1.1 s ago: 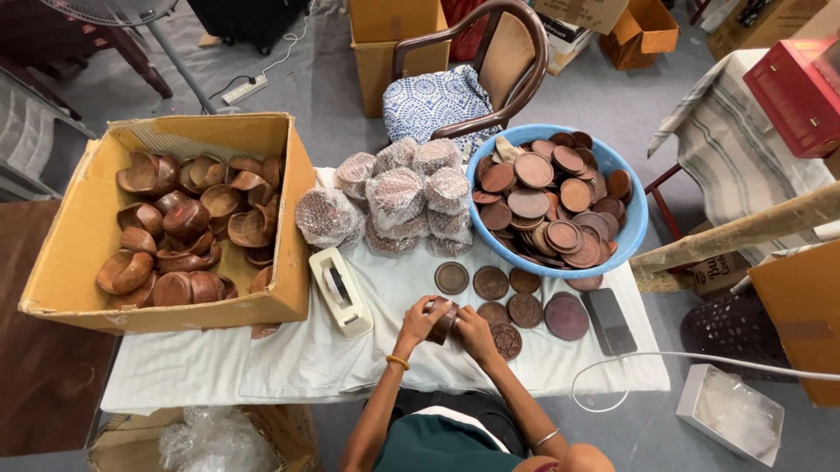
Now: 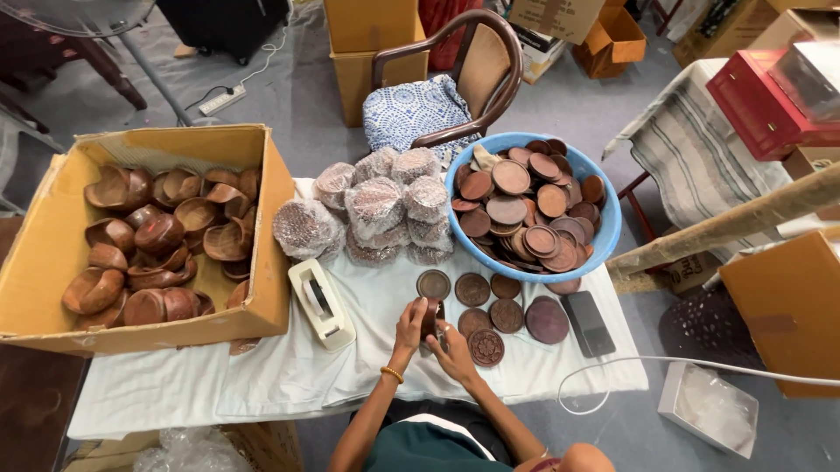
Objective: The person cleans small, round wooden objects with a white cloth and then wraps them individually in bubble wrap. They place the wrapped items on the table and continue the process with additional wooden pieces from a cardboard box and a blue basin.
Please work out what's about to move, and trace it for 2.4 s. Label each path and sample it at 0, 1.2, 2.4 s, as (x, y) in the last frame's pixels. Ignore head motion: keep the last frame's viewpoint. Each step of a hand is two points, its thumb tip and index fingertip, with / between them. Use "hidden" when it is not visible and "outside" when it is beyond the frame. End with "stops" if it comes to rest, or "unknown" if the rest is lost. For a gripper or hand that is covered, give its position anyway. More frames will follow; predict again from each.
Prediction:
dark wooden coaster holder: (432, 320) (436, 298) (438, 330)
small white cloth: (442, 340) (463, 296) (437, 300)
left hand: (425, 303)/(427, 301) (414, 291)/(421, 273) (441, 347)/(432, 323)
right hand: (429, 335)/(430, 320) (449, 293)/(441, 283) (449, 300)/(439, 302)

